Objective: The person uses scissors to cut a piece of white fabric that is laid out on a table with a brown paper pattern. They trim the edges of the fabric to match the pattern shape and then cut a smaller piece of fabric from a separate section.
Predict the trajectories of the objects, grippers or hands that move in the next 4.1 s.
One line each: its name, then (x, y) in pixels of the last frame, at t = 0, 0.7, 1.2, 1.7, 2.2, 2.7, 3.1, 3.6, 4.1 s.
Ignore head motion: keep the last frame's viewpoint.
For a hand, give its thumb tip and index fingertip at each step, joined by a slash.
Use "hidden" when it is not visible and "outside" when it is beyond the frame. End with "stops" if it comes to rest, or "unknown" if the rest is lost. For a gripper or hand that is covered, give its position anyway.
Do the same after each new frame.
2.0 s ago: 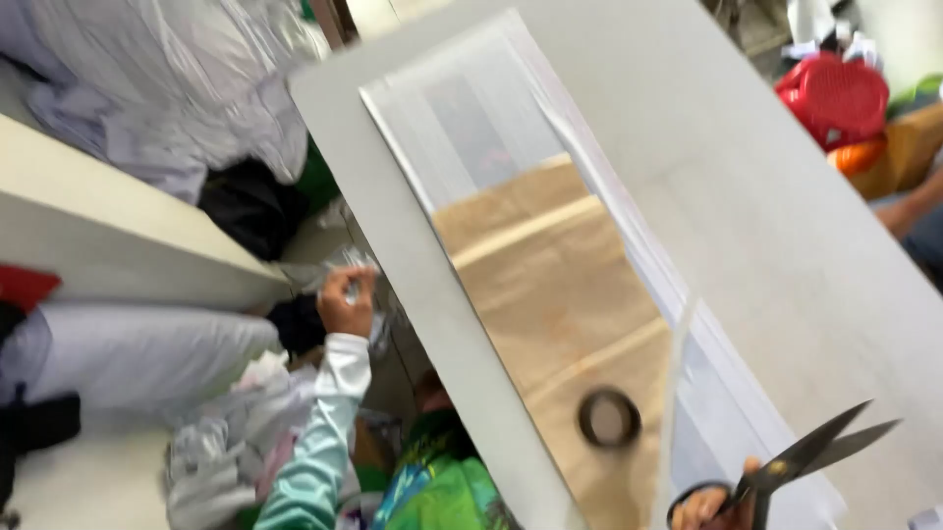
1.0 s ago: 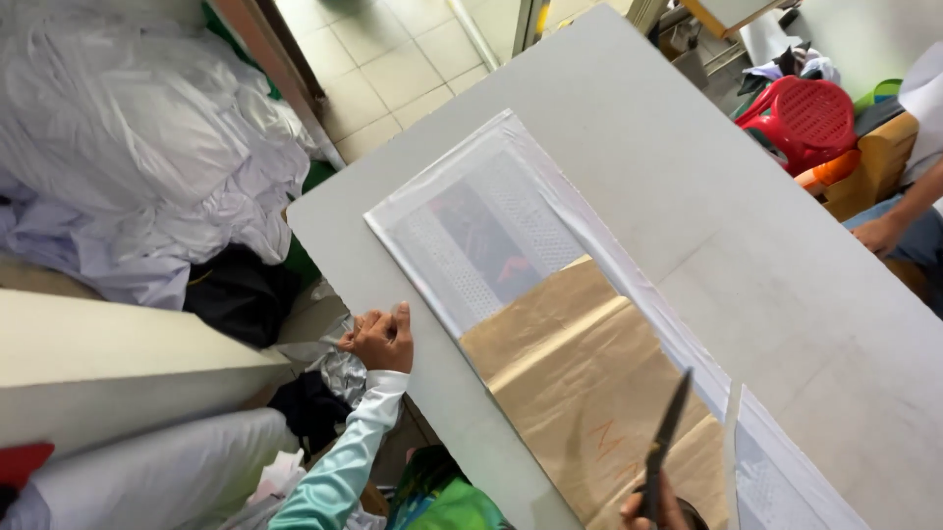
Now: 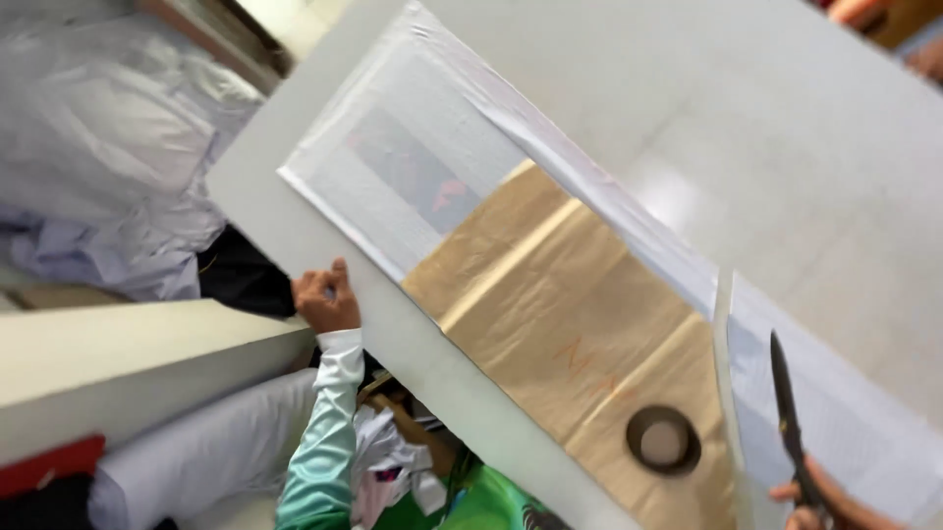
black scissors: hidden (785, 399) (779, 377) (773, 366) (768, 364) (758, 355) (743, 341) (731, 332) (717, 316)
left hand: (332, 248)/(330, 282) (328, 245)/(312, 291) (321, 252)/(309, 295) (323, 250)/(307, 298) (325, 250)/(308, 297) (328, 251)/(310, 298) (326, 251)/(310, 297) (336, 247)/(317, 295) (339, 245)/(320, 295)

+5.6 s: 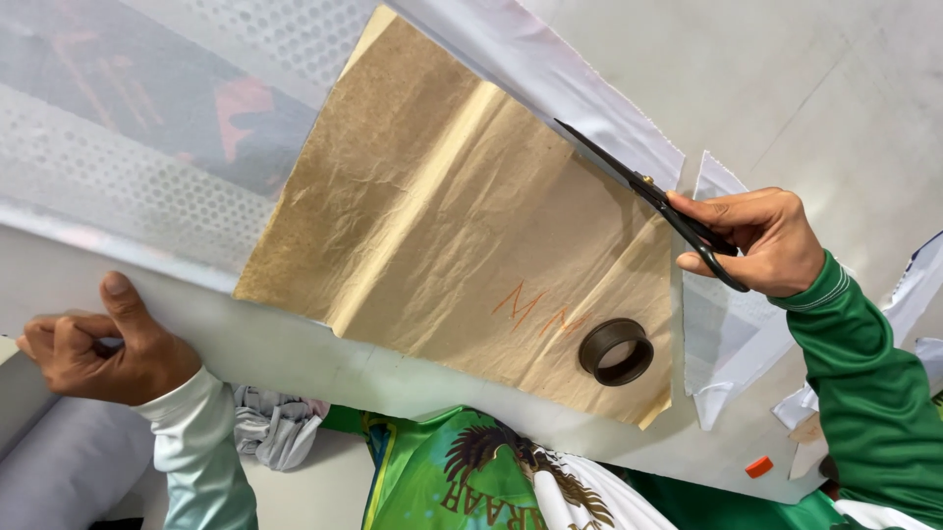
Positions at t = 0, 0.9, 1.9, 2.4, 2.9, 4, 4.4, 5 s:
black scissors: (650, 191) (623, 170) (594, 149) (579, 135) (563, 116) (531, 86) (509, 70) (481, 51)
left hand: (107, 274)/(121, 349) (114, 276)/(127, 353) (117, 276)/(129, 353) (121, 278)/(132, 353) (122, 278)/(134, 356) (130, 277)/(139, 350) (129, 276)/(137, 347) (120, 275)/(132, 346)
right hand: (676, 265)/(673, 197) (656, 245)/(650, 176) (630, 228)/(621, 151) (620, 217)/(607, 136) (604, 203)/(594, 120) (571, 174)/(561, 89) (551, 163)/(539, 73) (522, 147)/(512, 56)

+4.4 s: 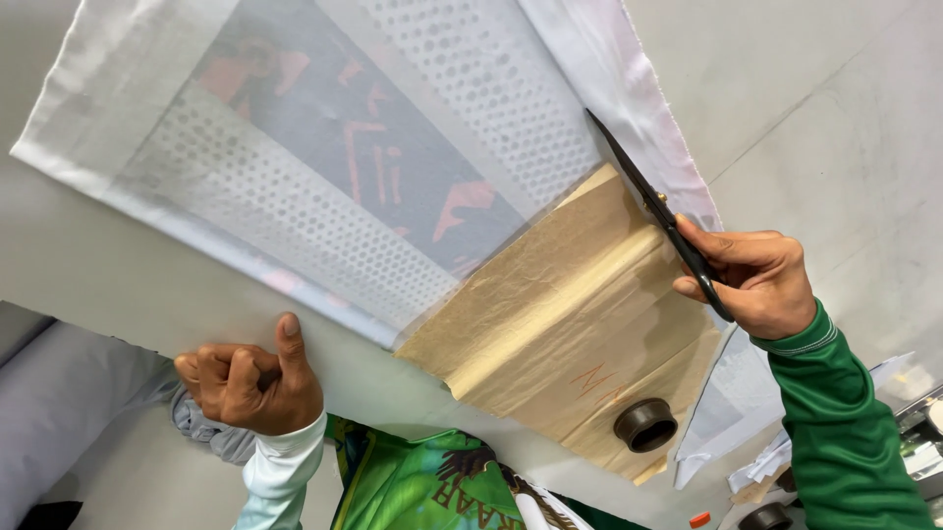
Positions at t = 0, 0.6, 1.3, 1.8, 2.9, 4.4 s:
black scissors: (657, 206) (644, 190) (636, 173) (618, 150) (590, 107) (531, 26)
right hand: (675, 289)/(684, 218) (662, 276)/(672, 204) (659, 261)/(666, 187) (639, 241)/(644, 161) (614, 208)/(621, 122) (571, 140)/(567, 43)

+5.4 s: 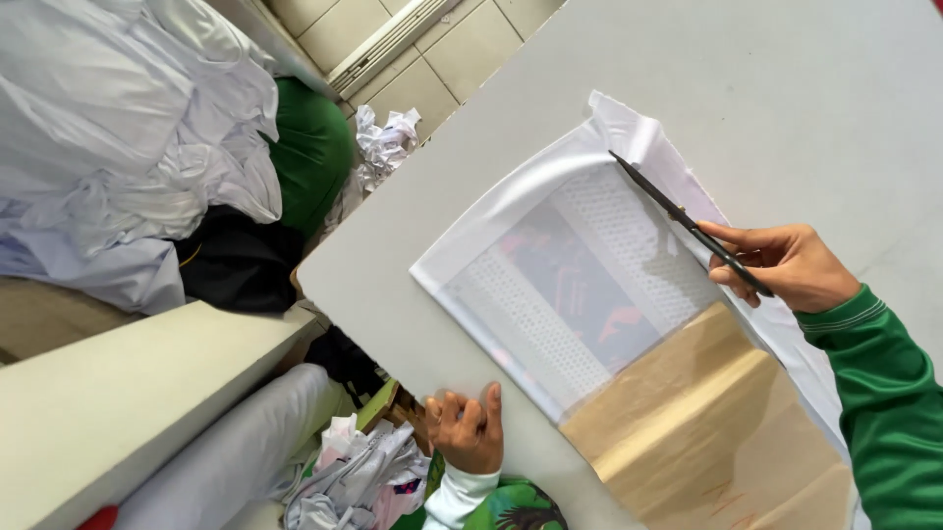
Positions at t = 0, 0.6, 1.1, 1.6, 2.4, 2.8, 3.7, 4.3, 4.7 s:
black scissors: (679, 215) (712, 248) (725, 488) (534, 392) (380, 375) (378, 346) (384, 344) (400, 329) (411, 326)
left hand: (496, 387)/(480, 423) (484, 397)/(479, 428) (487, 406)/(476, 435) (456, 218)/(451, 189) (445, 288)/(520, 186) (427, 293)/(511, 192) (425, 291)/(498, 200) stops
right hand: (714, 280)/(697, 227) (733, 312)/(726, 258) outside/(739, 504) (498, 458)/(541, 415) (323, 433)/(370, 401) (320, 393)/(369, 367) (323, 383)/(371, 363) (339, 372)/(363, 357) (353, 363)/(391, 345)

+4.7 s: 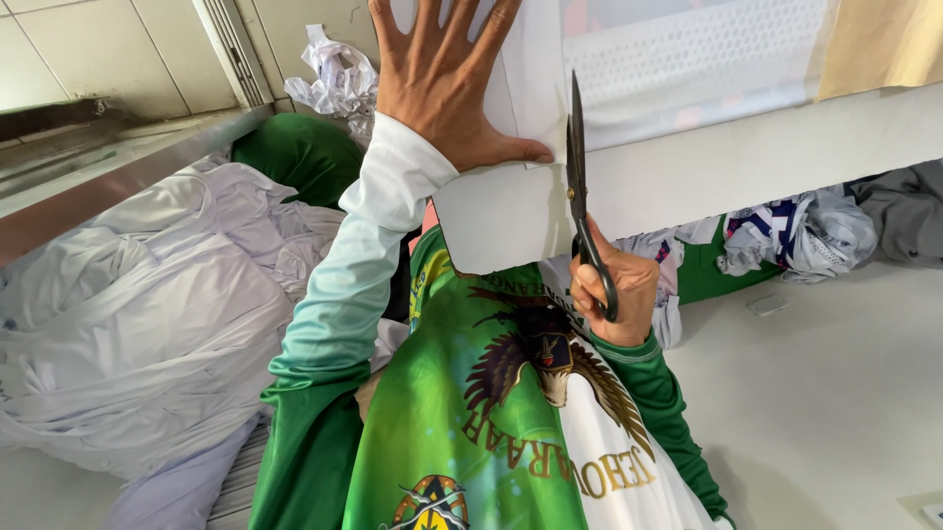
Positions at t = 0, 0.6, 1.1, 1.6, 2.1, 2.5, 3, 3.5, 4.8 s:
black scissors: (578, 191) (581, 158) (585, 133) (585, 110) (580, 86) (573, 68) (570, 30) outside outside
left hand: (557, 157)/outside (570, 151)/outside (574, 148)/outside (565, 151)/outside (560, 149)/outside (561, 146)/outside (558, 141)/outside (553, 148)/outside (549, 142)/outside
right hand: (577, 268)/(580, 222) (581, 243)/(589, 188) (588, 214)/(594, 160) (592, 191)/(595, 139) (584, 181)/(588, 113) (576, 161)/(586, 101) (572, 128)/(583, 67) (572, 95)/(583, 34) (581, 27)/outside

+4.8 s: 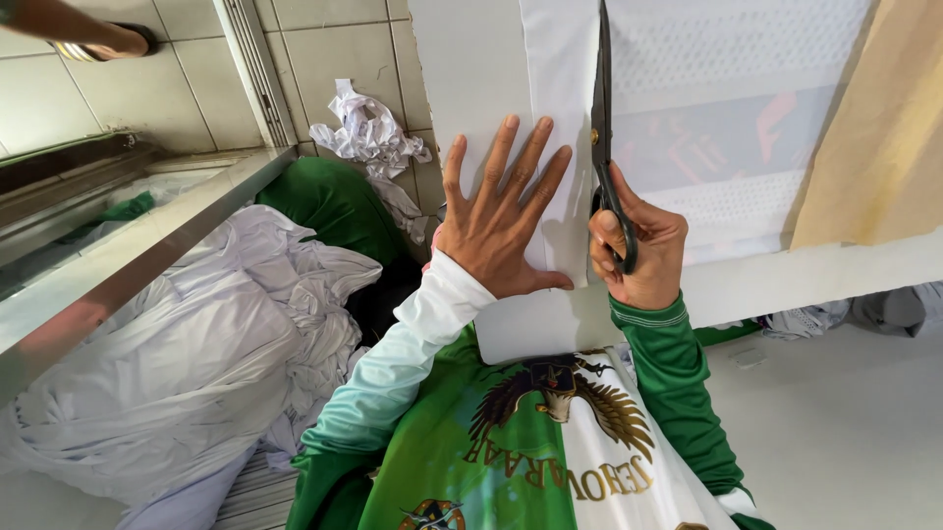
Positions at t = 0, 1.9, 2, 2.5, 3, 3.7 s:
black scissors: (603, 140) (835, 351) (852, 367) (942, 371) outside outside
long white fabric strip: (561, 81) outside outside (456, 148) (538, 263) hidden
left hand: (571, 287)/(567, 146) (342, 141)/(340, 157) (361, 188)/(359, 193) (415, 250)/(432, 240) (585, 282)/(582, 270) (650, 252)/(634, 243)
right hand: (605, 218)/(609, 167) (788, 392)/(811, 357) (801, 397)/(830, 369) (892, 401)/(918, 376) outside outside

